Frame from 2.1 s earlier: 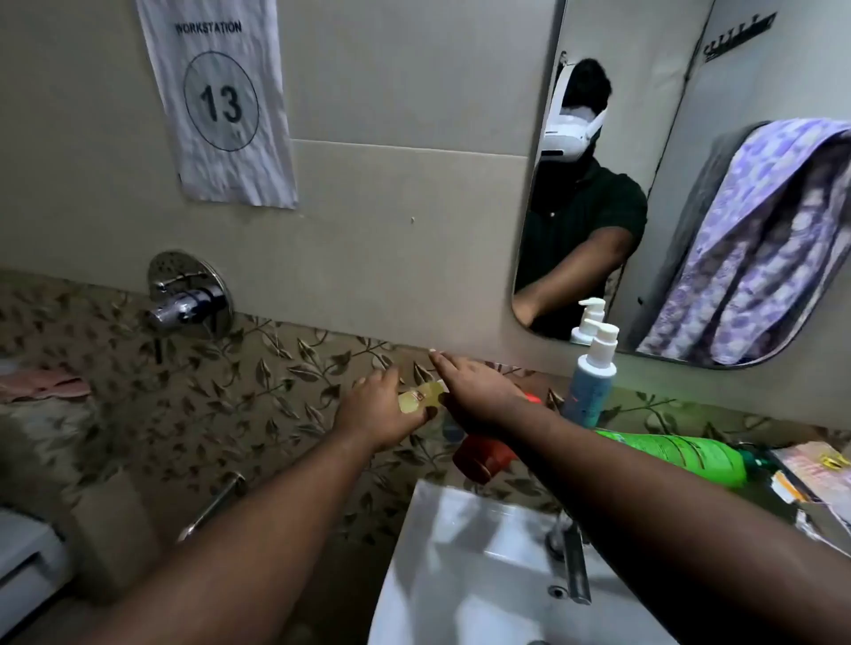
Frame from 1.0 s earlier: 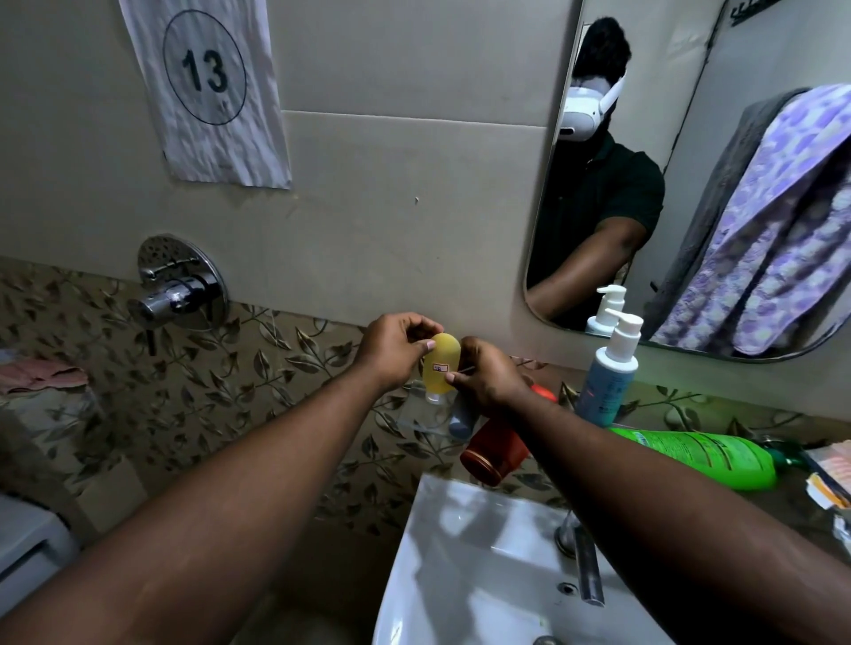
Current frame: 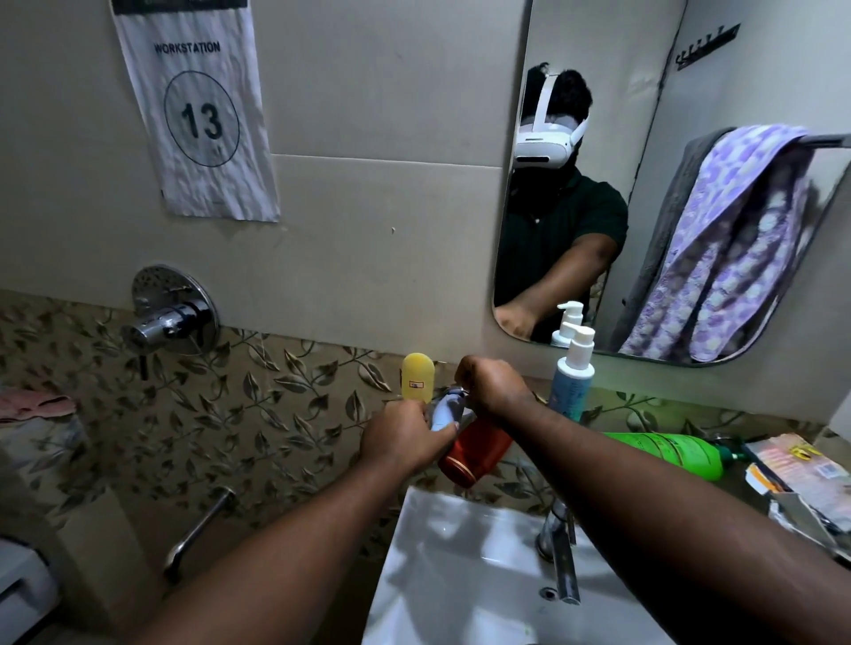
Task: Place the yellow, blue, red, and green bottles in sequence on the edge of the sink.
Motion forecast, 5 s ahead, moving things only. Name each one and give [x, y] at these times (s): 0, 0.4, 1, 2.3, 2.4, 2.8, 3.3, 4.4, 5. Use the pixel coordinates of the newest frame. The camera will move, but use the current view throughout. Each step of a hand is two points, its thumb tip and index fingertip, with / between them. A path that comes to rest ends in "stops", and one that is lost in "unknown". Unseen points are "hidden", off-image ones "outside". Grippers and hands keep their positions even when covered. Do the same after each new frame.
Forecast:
small blue bottle: [447, 411] [449, 408] [462, 385] [459, 392] stops
red bottle: [479, 447] [479, 447] [479, 447] [479, 447] [479, 447] [483, 439] [499, 395] [517, 378] [529, 384]
left hand: [458, 417]/[421, 436] [450, 424]/[422, 441] [458, 423]/[443, 415] [451, 410]/[432, 439] [465, 424]/[436, 449] [488, 451]/[458, 439] [488, 378]/[479, 352] [510, 342]/[513, 312] [523, 340]/[517, 306]
right hand: [463, 400]/[461, 381] [468, 397]/[467, 382] [458, 388]/[466, 370] [479, 400]/[489, 374] [486, 396]/[493, 375] [496, 407]/[491, 393] [509, 423]/[500, 391] [503, 409]/[512, 399] [551, 403]/[573, 410]

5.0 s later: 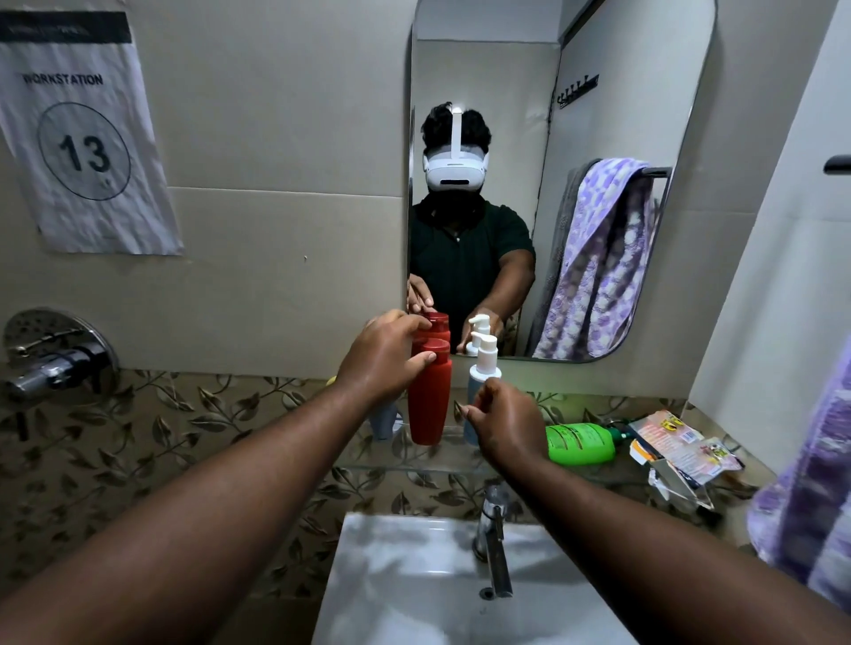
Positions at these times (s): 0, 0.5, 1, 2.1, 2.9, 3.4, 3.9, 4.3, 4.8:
green pump bottle: [569, 444] [554, 447] [579, 447] [568, 457] [555, 441] [579, 421] [579, 399] [564, 389] [556, 384]
left hand: [434, 352]/[427, 322] [474, 360]/[468, 346] [535, 430]/[532, 423] [550, 498]/[532, 455] [542, 497]/[511, 447] [567, 470]/[535, 438] [571, 442]/[546, 416] [556, 429]/[537, 407] [550, 425]/[532, 402]
right hand: [465, 409]/[485, 413] [524, 434]/[517, 415] [534, 467]/[521, 436] [583, 470]/[568, 438] [540, 456]/[554, 457] [563, 447]/[592, 433] [569, 421]/[601, 394] [560, 410]/[582, 382] [555, 408]/[568, 379]

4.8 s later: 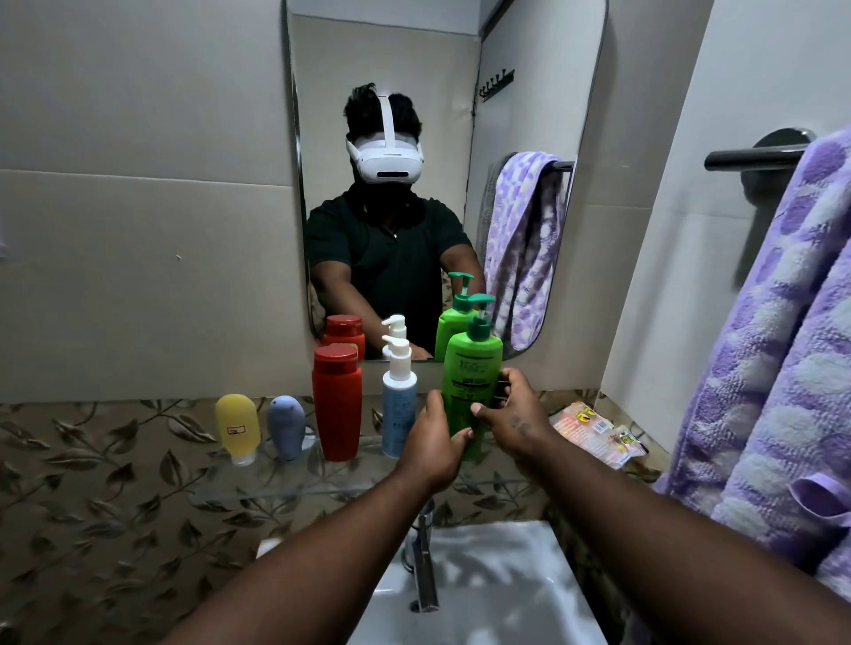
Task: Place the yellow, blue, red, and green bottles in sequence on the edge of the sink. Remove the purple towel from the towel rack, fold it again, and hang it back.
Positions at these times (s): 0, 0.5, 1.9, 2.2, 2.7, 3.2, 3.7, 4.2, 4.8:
purple dotted towel: [778, 386] [778, 386] [778, 386] [778, 386] [778, 386] outside [847, 461] outside outside
left hand: [469, 427]/[451, 405] [472, 427]/[453, 403] [530, 430]/[526, 427] [584, 408]/[584, 390] [662, 376]/[660, 338] [802, 299]/[760, 276] outside outside outside
right hand: [473, 410]/[485, 379] [474, 419]/[481, 392] [521, 416]/[540, 377] [559, 391]/[582, 356] [662, 376]/[697, 311] [824, 319]/outside outside outside outside

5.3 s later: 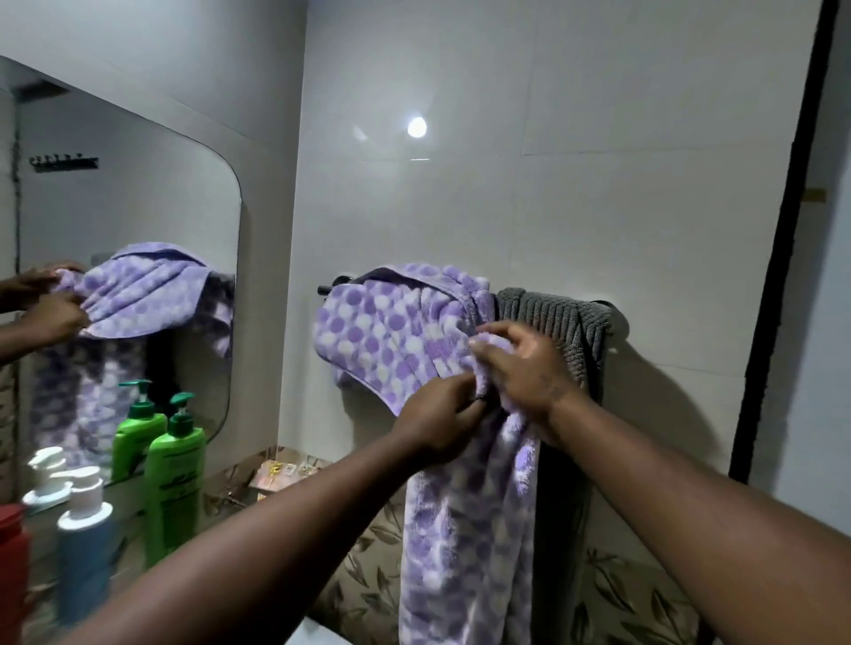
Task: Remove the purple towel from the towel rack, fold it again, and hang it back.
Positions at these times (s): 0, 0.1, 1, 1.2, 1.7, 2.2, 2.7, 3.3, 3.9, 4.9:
purple dotted towel: [449, 446] [465, 462] [508, 475] [520, 527] [585, 542] [574, 530] [559, 521] [565, 519] [567, 523] [556, 528]
left hand: [486, 398]/[476, 404] [488, 396]/[483, 407] [536, 445]/[514, 444] [579, 457]/[553, 468] [567, 392]/[545, 385] [557, 386]/[525, 390] [519, 382]/[497, 394] [520, 371]/[515, 378] [555, 371]/[509, 388] [546, 385]/[497, 405]
right hand: [466, 342]/[474, 343] [461, 367]/[471, 370] [553, 347]/[575, 384] [537, 362]/[555, 376] [562, 394]/[556, 403] [577, 389]/[569, 360] [576, 379]/[572, 365] [554, 393]/[558, 399] [554, 399]/[557, 392] [555, 381]/[562, 381]

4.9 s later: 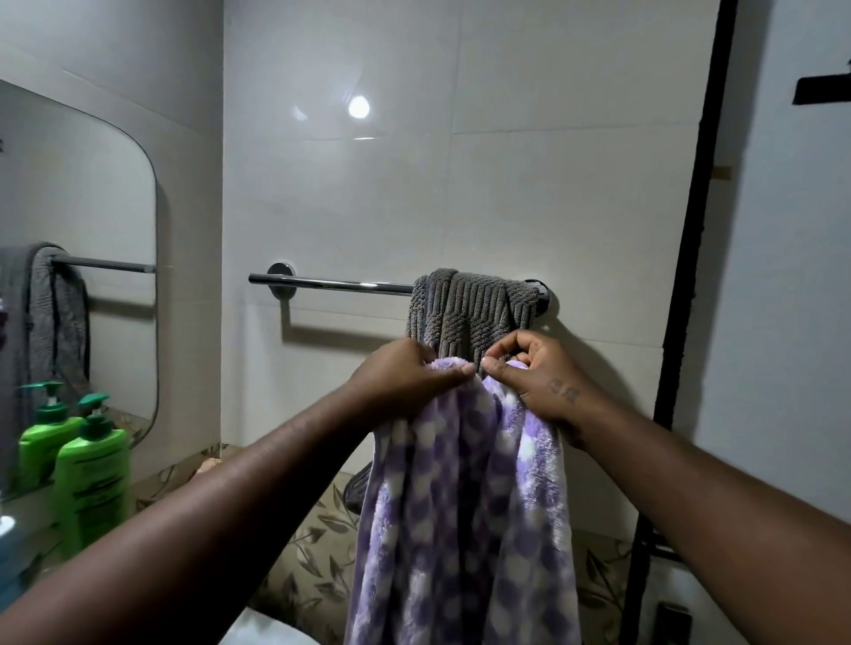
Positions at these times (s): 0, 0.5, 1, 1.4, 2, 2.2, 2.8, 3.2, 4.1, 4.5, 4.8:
purple dotted towel: [465, 503] [459, 507] [465, 496] [438, 500] [441, 493] [445, 492] [449, 492] [431, 493] [448, 486] [449, 489] [434, 487]
left hand: [471, 365]/[423, 386] [474, 416]/[444, 395] [460, 373]/[467, 357] [487, 374]/[459, 386] [470, 351]/[459, 362] [481, 358]/[455, 363] [478, 359]/[470, 343] [501, 382]/[469, 378] [442, 346]/[440, 347] [460, 349]/[457, 353] [451, 344]/[440, 352]
right hand: [481, 361]/[488, 360] [493, 349]/[498, 351] [472, 347]/[483, 350] [488, 353]/[476, 377] [465, 356]/[466, 359] [465, 343]/[481, 350] [468, 339]/[478, 348] [480, 343]/[472, 360] [465, 368]/[469, 379] [478, 349]/[483, 360] [463, 384]/[469, 381]

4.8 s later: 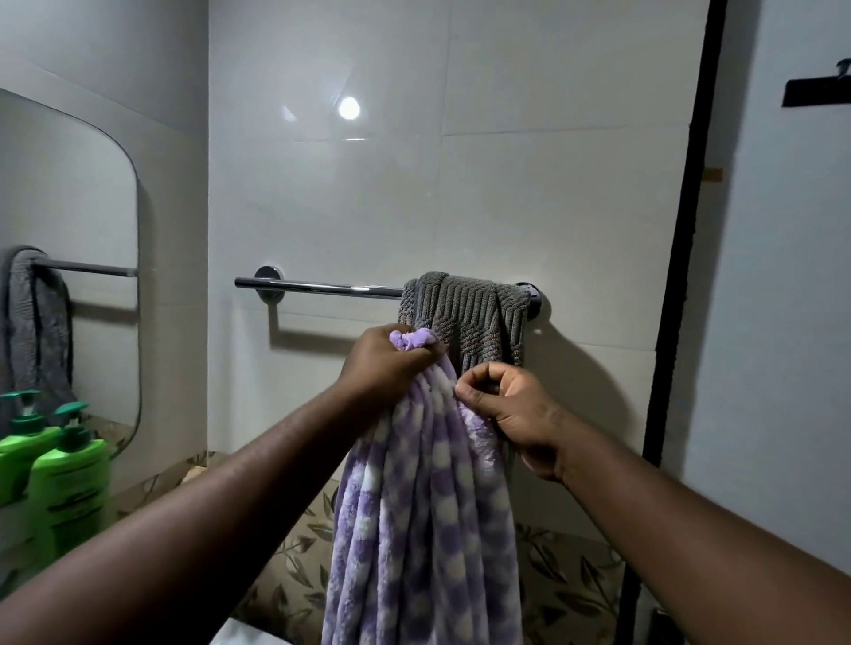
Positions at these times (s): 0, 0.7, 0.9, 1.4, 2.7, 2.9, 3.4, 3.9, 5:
purple dotted towel: [424, 497] [441, 499] [449, 508] [437, 514] [437, 522] [411, 508] [401, 512] [402, 511] [441, 524]
left hand: [441, 349]/[430, 358] [450, 372]/[444, 363] [465, 382]/[466, 355] [468, 386]/[464, 356] [474, 392]/[464, 386] [438, 364]/[428, 371] [450, 371]/[438, 357] [447, 365]/[427, 347] [441, 352]/[436, 351]
right hand: [454, 391]/[459, 388] [462, 373]/[470, 373] [450, 384]/[458, 374] [445, 367]/[453, 366] [444, 361]/[453, 370] [447, 378]/[451, 377] [449, 391]/[450, 378] [466, 370]/[472, 369] [502, 367]/[510, 370]

